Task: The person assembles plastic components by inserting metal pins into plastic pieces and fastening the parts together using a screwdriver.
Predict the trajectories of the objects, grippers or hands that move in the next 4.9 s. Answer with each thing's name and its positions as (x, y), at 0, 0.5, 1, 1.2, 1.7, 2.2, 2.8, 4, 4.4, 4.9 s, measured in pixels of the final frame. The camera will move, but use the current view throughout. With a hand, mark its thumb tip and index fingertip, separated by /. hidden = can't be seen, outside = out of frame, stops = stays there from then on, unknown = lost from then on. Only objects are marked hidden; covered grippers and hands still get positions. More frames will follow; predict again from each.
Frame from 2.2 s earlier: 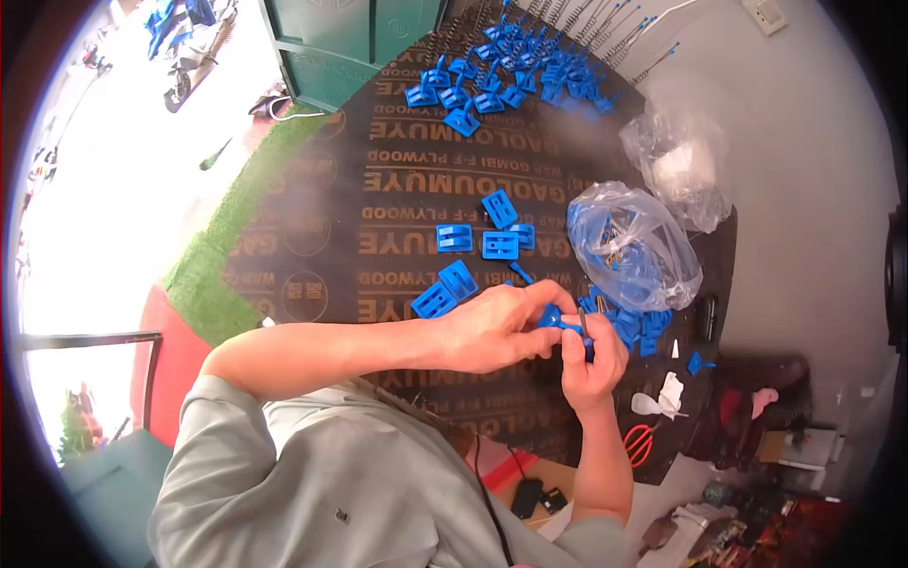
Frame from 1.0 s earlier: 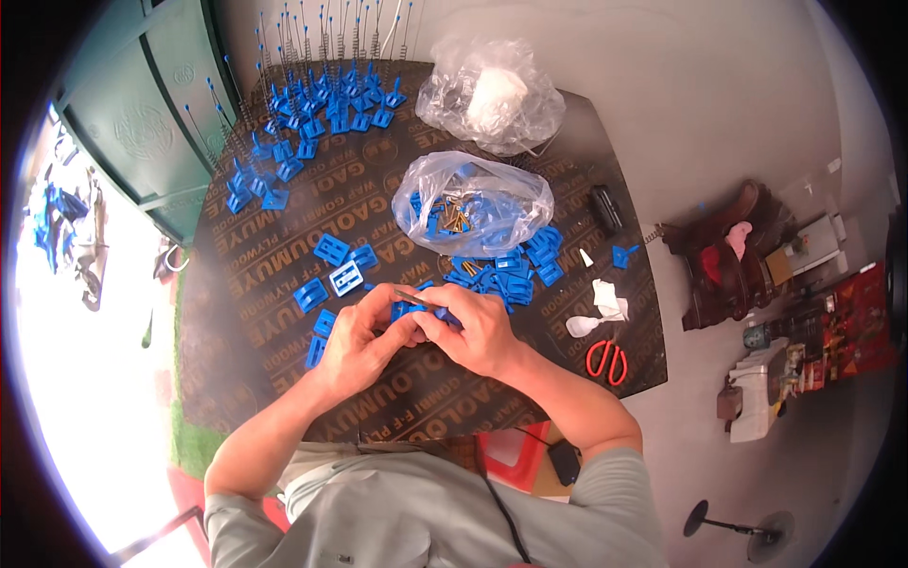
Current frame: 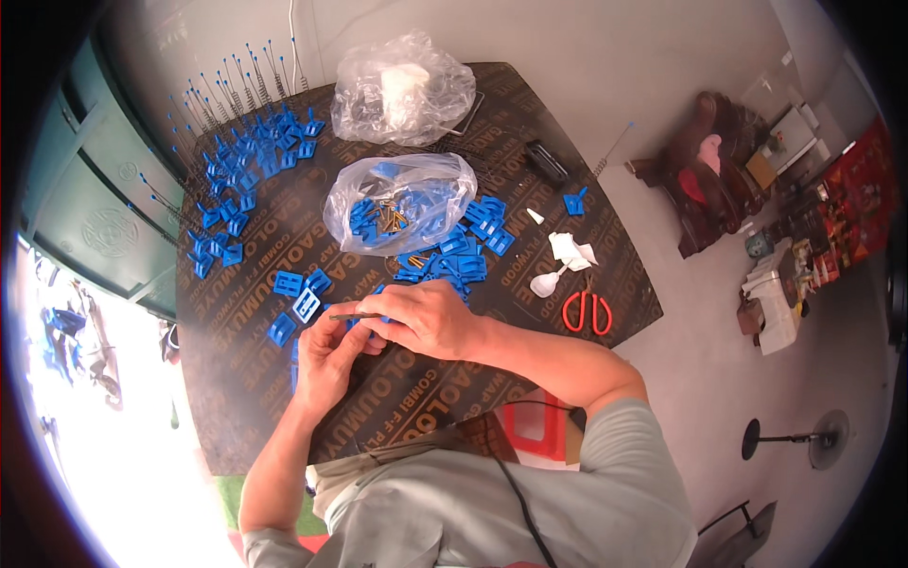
blue-handled screwdriver: (369, 315) (373, 312) (393, 308) (401, 305) (400, 301) (401, 303) (401, 301) (401, 289) (399, 295) (400, 301)
blue plastic base with stem: (355, 322) (351, 323) (366, 318) (371, 316) (370, 312) (371, 313) (371, 312) (374, 308) (368, 311) (370, 315)
right hand: (372, 324)/(364, 307) (369, 322)/(364, 307) (379, 315)/(382, 301) (383, 312)/(390, 300) (384, 314)/(381, 294) (385, 315)/(383, 297) (386, 312)/(384, 295) (383, 300)/(388, 284) (377, 306)/(380, 288) (378, 309)/(382, 289)

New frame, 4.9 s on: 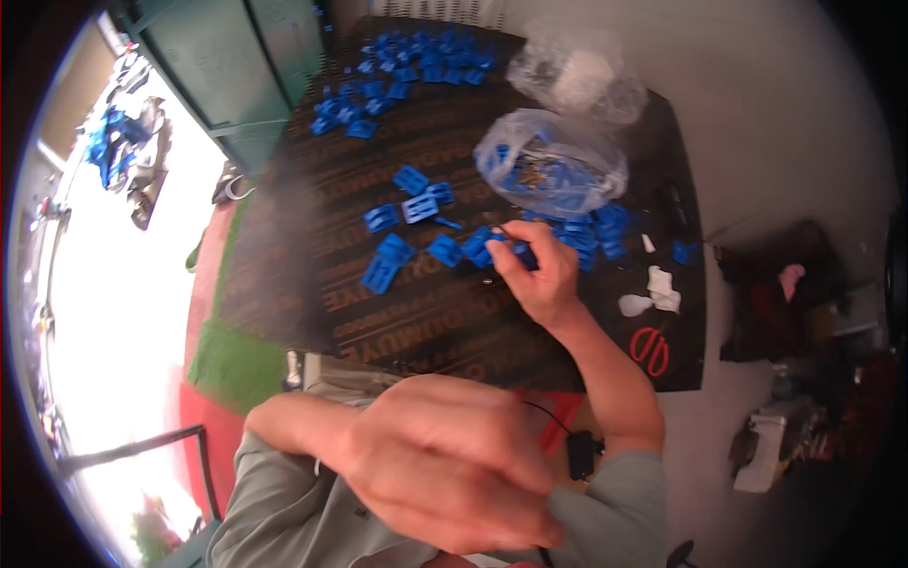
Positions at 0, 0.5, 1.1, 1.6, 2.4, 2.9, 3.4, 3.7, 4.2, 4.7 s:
left hand: (528, 526)/(539, 527) (561, 564)/(617, 522) (347, 117)/(331, 95) (354, 79)/(344, 67) (347, 83)/(344, 74) (346, 125)/(334, 100) (483, 254)/(492, 224) (484, 250)/(493, 232) (490, 252)/(500, 243) (486, 259)/(498, 242)

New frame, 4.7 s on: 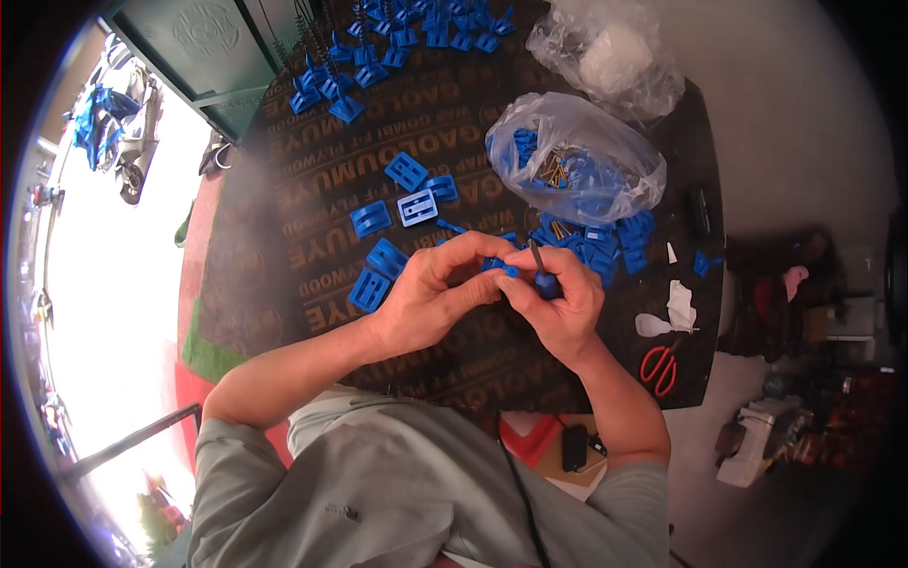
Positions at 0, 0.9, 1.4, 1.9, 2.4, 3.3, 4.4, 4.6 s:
blue-handled screwdriver: (542, 273) (528, 273) (514, 270) (512, 269) (512, 267) (517, 261) (549, 246) (550, 252)
blue plastic base with stem: (499, 267) (483, 264) (481, 261) (479, 262) (480, 260) (483, 260) (498, 258) (498, 252)
left hand: (500, 281)/(515, 258) (485, 275)/(491, 245) (486, 273)/(490, 252) (481, 271)/(487, 256) (480, 271)/(485, 253) (482, 266)/(489, 249) (501, 289)/(505, 238) (500, 282)/(502, 231)
right hand: (502, 279)/(518, 254) (496, 272)/(511, 246) (494, 272)/(504, 251) (495, 270)/(502, 250) (493, 269)/(507, 250) (495, 269)/(508, 247) (518, 254)/(517, 239) (510, 263)/(521, 237)

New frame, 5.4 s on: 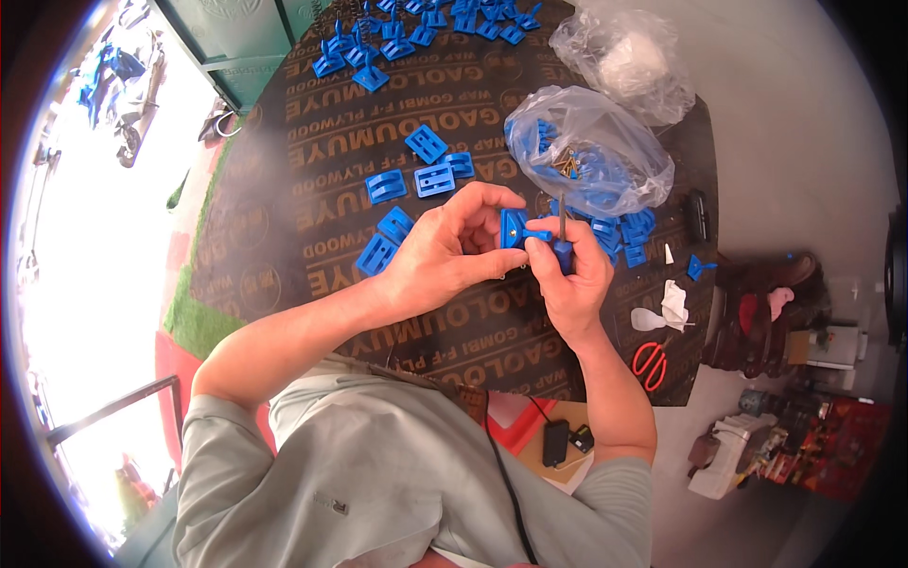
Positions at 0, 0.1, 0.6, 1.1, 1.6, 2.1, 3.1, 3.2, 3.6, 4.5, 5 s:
blue-handled screwdriver: (562, 241) (561, 242) (559, 242) (547, 245) (542, 241) (531, 237) (534, 242) (535, 244) (533, 216) (545, 289) (563, 305)
blue plastic base with stem: (516, 230) (516, 231) (512, 230) (507, 238) (509, 238) (505, 240) (506, 240) (505, 240) (494, 205) (457, 102) (472, 106)
left hand: (518, 258)/(516, 209) (514, 261)/(512, 207) (515, 246)/(513, 213) (511, 249)/(525, 225) (513, 249)/(518, 233) (507, 248)/(511, 236) (509, 250)/(516, 234) (505, 248)/(513, 232) (482, 205)/(488, 185) (456, 108)/(457, 94) (465, 103)/(473, 68)
right hand: (528, 244)/(535, 231) (528, 247)/(535, 233) (530, 243)/(533, 228) (515, 246)/(527, 230) (521, 243)/(528, 233) (517, 243)/(522, 232) (515, 244)/(526, 229) (513, 243)/(524, 227) (523, 226)/(528, 212) (542, 303)/(558, 282) (688, 119)/(691, 106)

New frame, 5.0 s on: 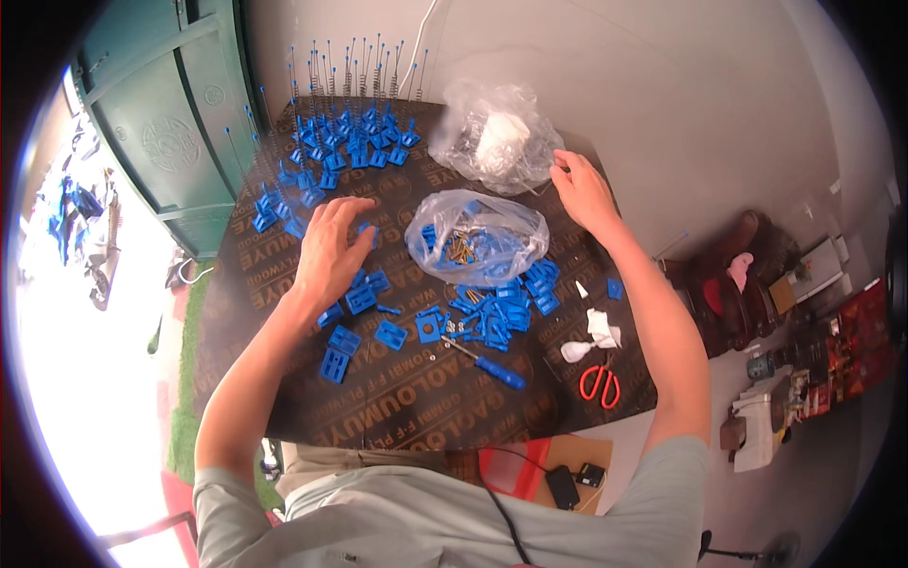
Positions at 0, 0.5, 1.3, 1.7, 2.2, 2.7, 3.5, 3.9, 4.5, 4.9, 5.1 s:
clear plastic parts bag: (477, 237) (477, 237) (492, 232) (473, 224) (431, 176) (442, 188) (416, 201) stops
left hand: (367, 233)/(365, 203) (376, 231)/(378, 218) (453, 275)/(456, 202) (433, 238)/(428, 228) (399, 197)/(387, 199) (423, 210)/(406, 188) outside outside (582, 535)/(646, 565) outside/(562, 546) outside/(534, 564)
right hand: (553, 168)/(555, 155) (538, 162)/(541, 148) (569, 395)/(538, 378) (520, 253)/(531, 222) (486, 271)/(485, 248) (492, 266)/(493, 246) (490, 261)/(487, 248) (478, 268)/(476, 256) (478, 268)/(477, 257) (484, 262)/(482, 250) (487, 260)/(486, 248)

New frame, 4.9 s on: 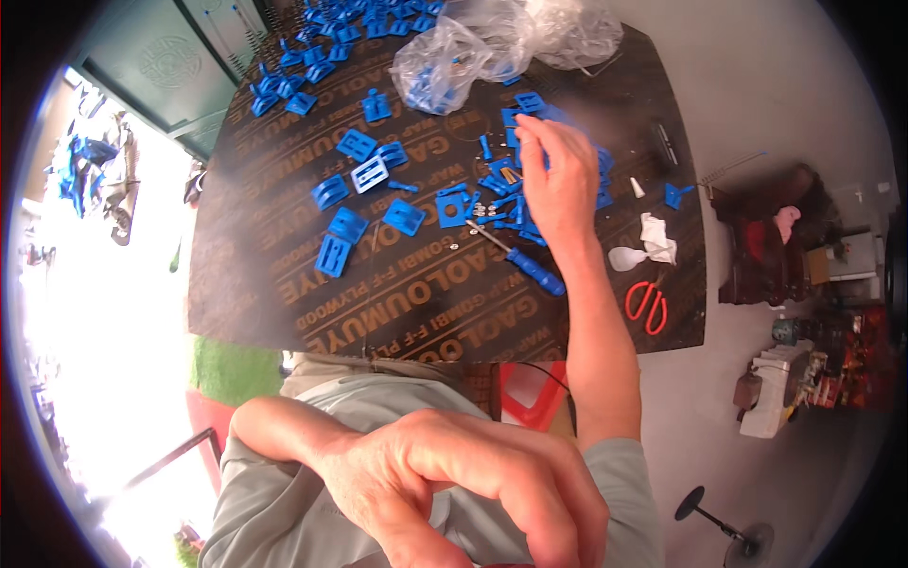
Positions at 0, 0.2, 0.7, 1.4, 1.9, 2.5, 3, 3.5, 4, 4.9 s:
blue slotted plastic base: (369, 175) (369, 175) (369, 175) (369, 175) (376, 167) (410, 179) (417, 174) (418, 173) (415, 174) (425, 183)
small blue plastic stem: hidden hidden hidden hidden hidden hidden hidden (475, 198) (478, 197) (464, 180)
left hand: outside/(591, 562) outside outside (466, 236)/(486, 210) (369, 181)/(375, 145) (414, 205)/(409, 163) (422, 196)/(424, 154) (424, 196)/(428, 152) (423, 194)/(427, 157) (431, 208)/(432, 171)
right hand: (525, 137)/(523, 123) (529, 135)/(528, 121) (530, 135)/(529, 121) (490, 162)/(467, 149) (496, 159)/(497, 159) (521, 177)/(529, 175) (506, 184)/(517, 181) (482, 214)/(492, 192) (492, 207)/(485, 182) (475, 189)/(471, 169)

